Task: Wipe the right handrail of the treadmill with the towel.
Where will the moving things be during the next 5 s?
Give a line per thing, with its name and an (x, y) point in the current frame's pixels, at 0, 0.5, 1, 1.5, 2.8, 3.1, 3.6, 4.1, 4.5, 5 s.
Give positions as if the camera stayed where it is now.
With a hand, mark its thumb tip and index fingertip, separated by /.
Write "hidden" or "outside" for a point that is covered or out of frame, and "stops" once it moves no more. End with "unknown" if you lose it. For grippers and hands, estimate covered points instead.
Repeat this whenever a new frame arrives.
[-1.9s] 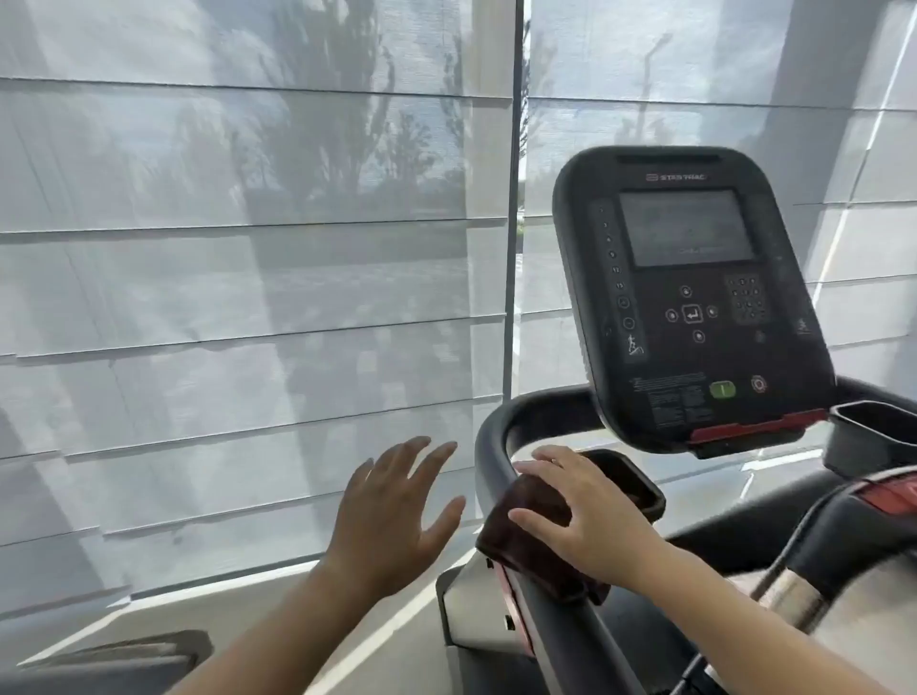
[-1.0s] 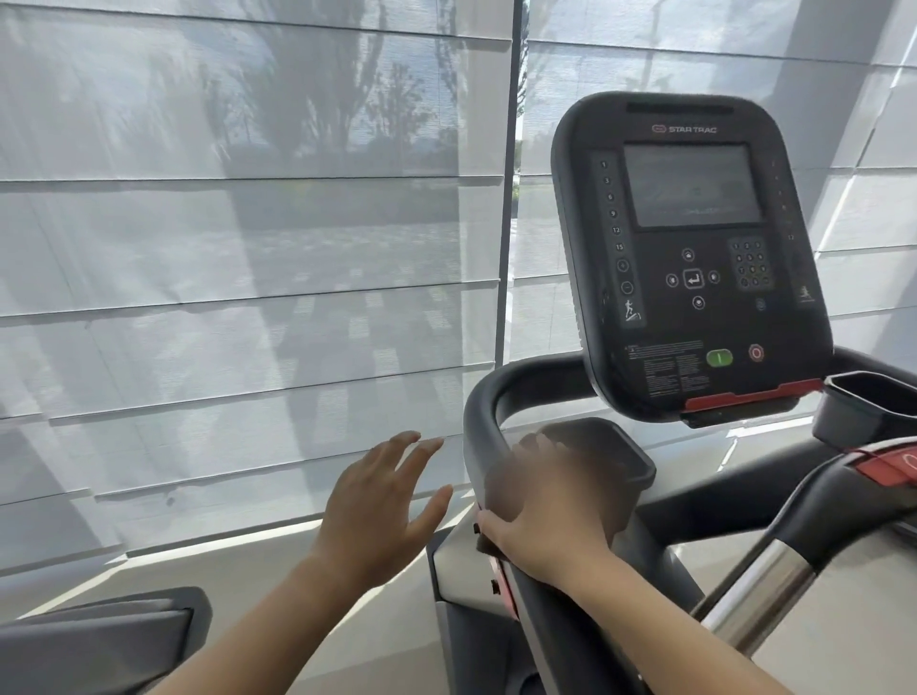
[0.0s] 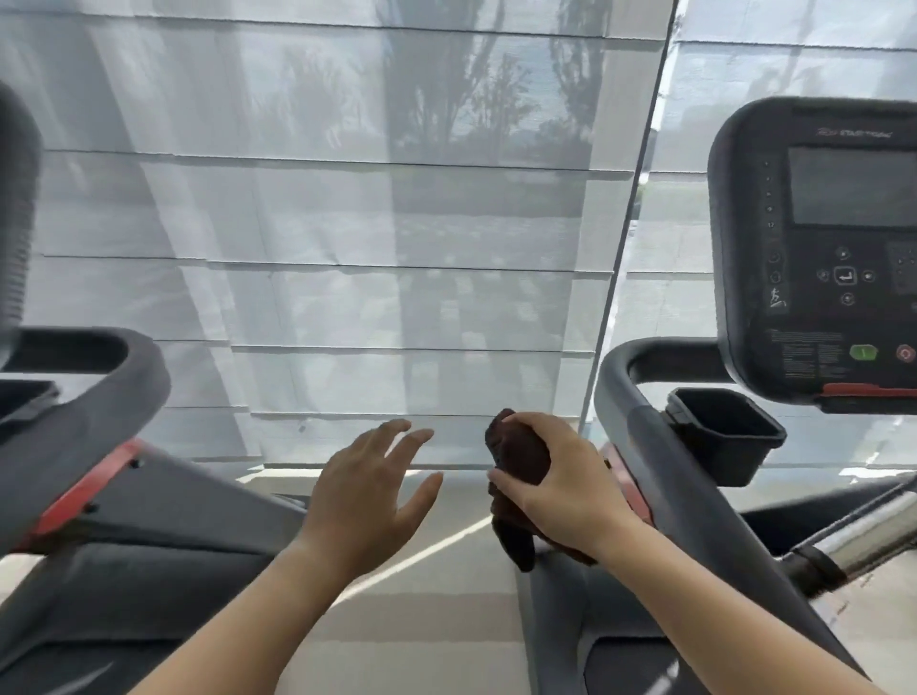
dark brown towel: (521, 480) outside hidden hidden hidden hidden hidden hidden hidden hidden
left hand: (437, 475)/(430, 433) outside unknown
right hand: (491, 476)/(499, 430) outside unknown

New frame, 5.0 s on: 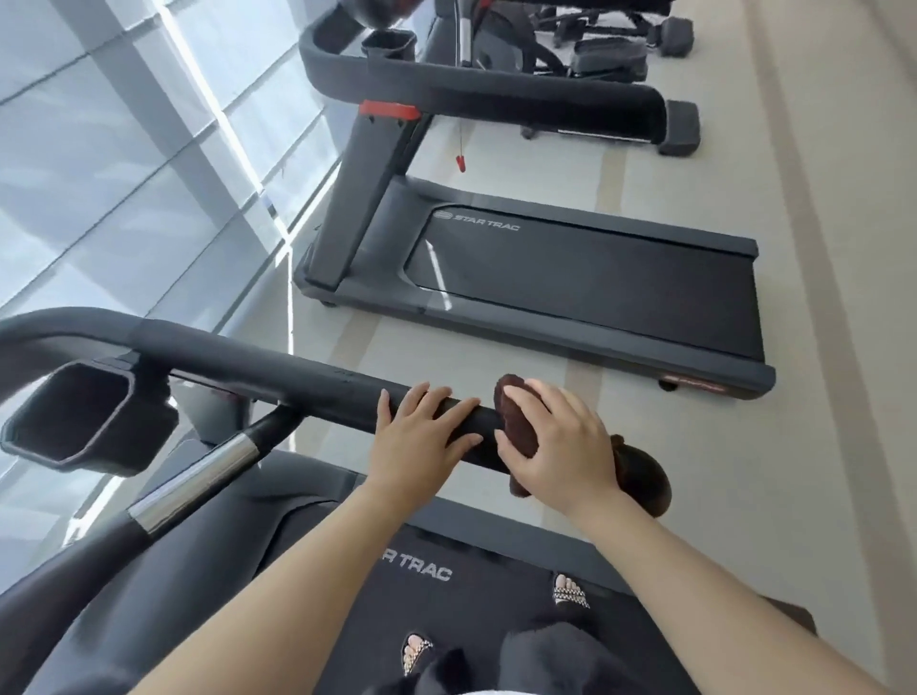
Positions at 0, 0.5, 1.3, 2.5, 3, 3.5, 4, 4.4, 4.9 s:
dark brown towel: (533, 434) (585, 449) (573, 444) (389, 401) (326, 385) (319, 388) (300, 380) stops
left hand: (476, 433)/(472, 399) (490, 430)/(491, 400) (497, 435)/(486, 398) (311, 391)/(316, 362) (286, 405)/(288, 364) (242, 430)/(245, 430) (242, 432)/(228, 444) (242, 431)/(227, 441) (201, 424)/(198, 420)
right hand: (500, 437)/(511, 396) (549, 447)/(553, 410) (536, 472)/(538, 396) (356, 425)/(371, 365) (293, 410)/(313, 344) (280, 405)/(286, 328) (275, 406)/(272, 336) (293, 414)/(280, 348) (290, 409)/(276, 343)

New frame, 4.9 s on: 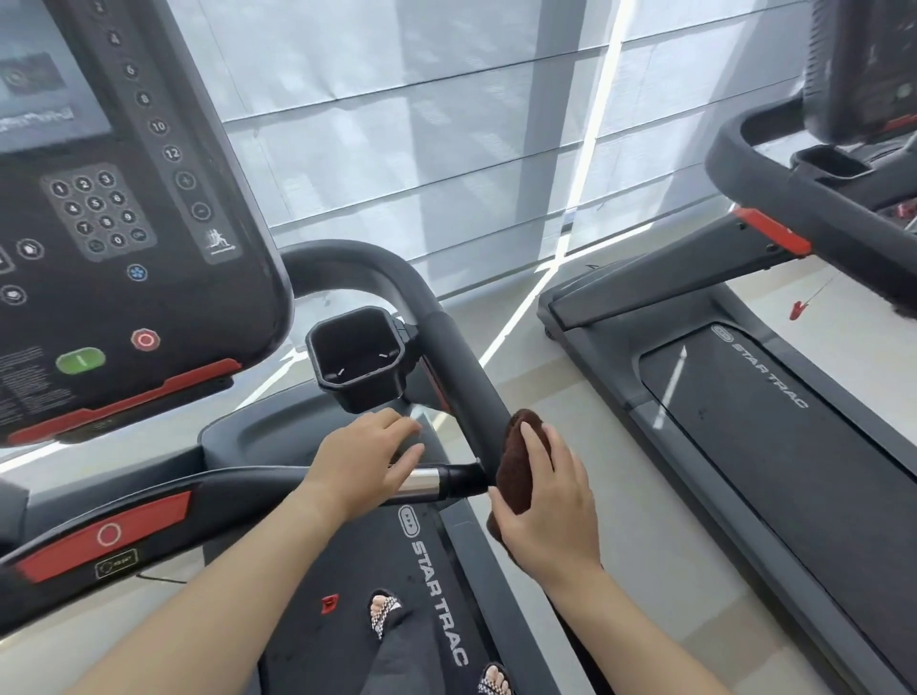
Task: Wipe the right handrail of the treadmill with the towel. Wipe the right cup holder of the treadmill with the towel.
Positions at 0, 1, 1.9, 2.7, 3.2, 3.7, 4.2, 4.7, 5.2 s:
dark brown towel: (520, 476) (395, 337) (369, 321) (376, 314) (392, 318) (377, 294) (401, 318) (359, 316) (301, 346)
left hand: (420, 444)/(419, 431) (314, 382)/(315, 339) (304, 376)/(298, 333) (316, 363)/(313, 320) (320, 372)/(320, 331) (313, 373)/(314, 333) (318, 373)/(320, 336) (307, 366)/(305, 325) (245, 390)/(236, 344)
right hand: (489, 490)/(522, 424) (342, 349)/(364, 301) (343, 325)/(344, 282) (390, 302)/(391, 264) (334, 311)/(383, 271) (368, 287)/(370, 252) (351, 314)/(403, 264) (342, 315)/(358, 268) (275, 365)/(288, 317)

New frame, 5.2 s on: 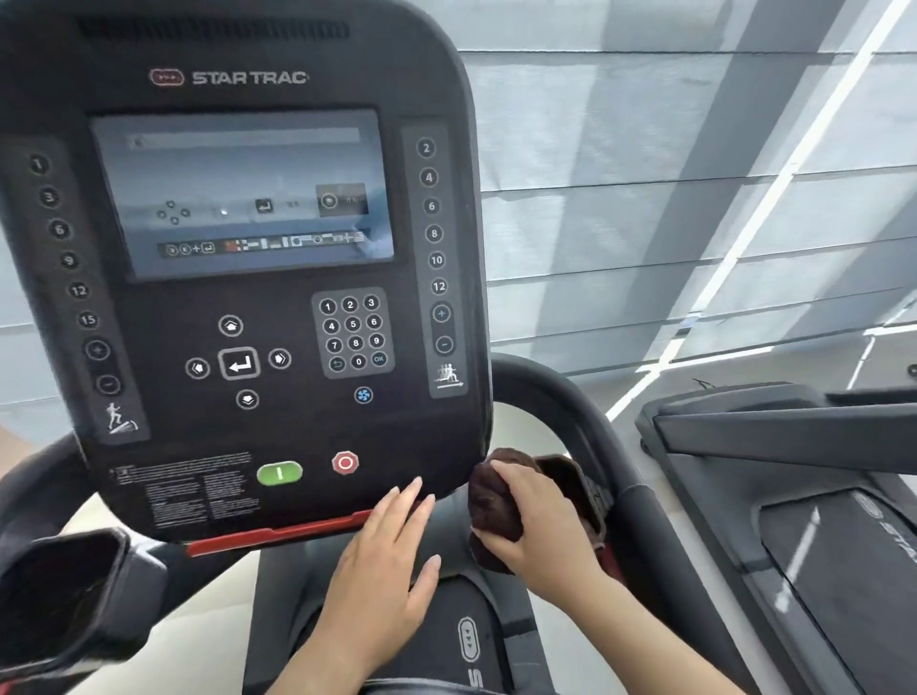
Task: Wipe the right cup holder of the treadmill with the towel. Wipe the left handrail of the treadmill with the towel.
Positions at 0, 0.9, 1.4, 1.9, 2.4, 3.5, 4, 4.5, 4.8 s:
dark brown towel: (502, 506) (554, 515) (587, 530) (571, 533) (542, 548) (706, 625) outside outside outside
left hand: (439, 553)/(434, 488) (440, 557)/(439, 493) (443, 557)/(442, 493) (443, 557)/(442, 494) (448, 558)/(449, 495) (477, 675)/(471, 622) (475, 683)/(474, 676) (468, 682)/(453, 688) (469, 686)/(451, 686)
right hand: (473, 526)/(487, 461) (540, 539)/(555, 469) (512, 526)/(560, 461) (535, 554)/(564, 510) (506, 553)/(526, 508) (686, 601)/(699, 555) outside outside/(626, 678) outside/(617, 687)

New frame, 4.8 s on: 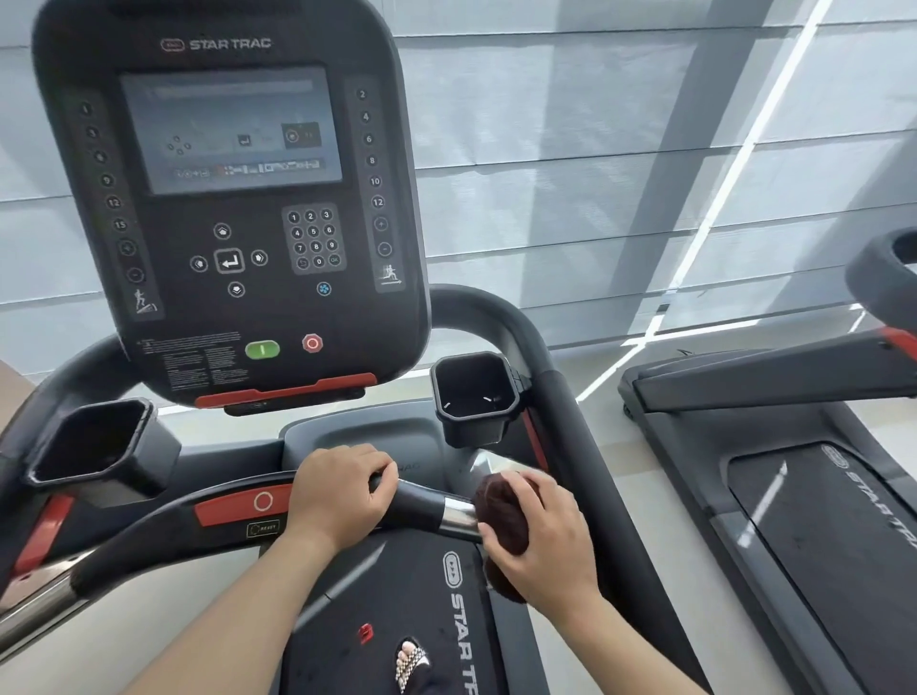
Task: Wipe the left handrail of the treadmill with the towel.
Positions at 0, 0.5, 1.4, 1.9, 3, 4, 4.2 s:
dark brown towel: (506, 526) (511, 524) (481, 543) (492, 597) (475, 482) (471, 592) (486, 517)
left hand: (388, 466)/(382, 482) (387, 465)/(384, 481) (411, 504)/(416, 496) (429, 571)/(441, 554) (415, 506)/(417, 479) (422, 602)/(436, 560) (408, 525)/(423, 493)
right hand: (483, 528)/(501, 478) (485, 514)/(509, 479) (458, 537)/(485, 497) (480, 591)/(501, 575) (472, 464)/(490, 451) (465, 569)/(503, 532) (472, 498)/(500, 460)

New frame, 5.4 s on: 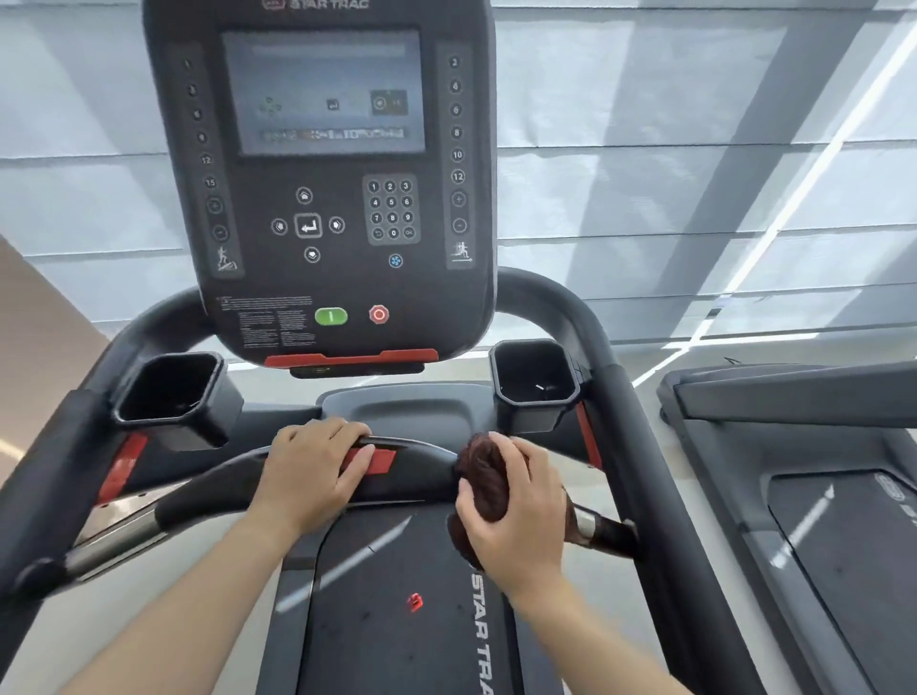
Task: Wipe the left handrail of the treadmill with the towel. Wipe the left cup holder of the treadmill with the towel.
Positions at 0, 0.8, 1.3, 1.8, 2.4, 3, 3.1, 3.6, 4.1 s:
dark brown towel: (493, 496) (390, 479) (371, 474) (342, 474) (143, 523) (101, 547) (90, 554) (169, 513) (101, 470)
left hand: (369, 449)/(365, 442) (325, 449)/(326, 437) (265, 458)/(270, 458) (253, 462)/(267, 442) (4, 562)/(31, 539) outside/(3, 518) outside/(1, 516) outside/(3, 514) (49, 470)/(51, 430)
right hand: (463, 482)/(488, 434) (340, 466)/(369, 409) (323, 476)/(334, 425) (304, 480)/(308, 427) (73, 582)/(65, 523) (40, 617)/(27, 561) (29, 631)/(13, 571) (133, 535)/(131, 487) (78, 459)/(80, 408)

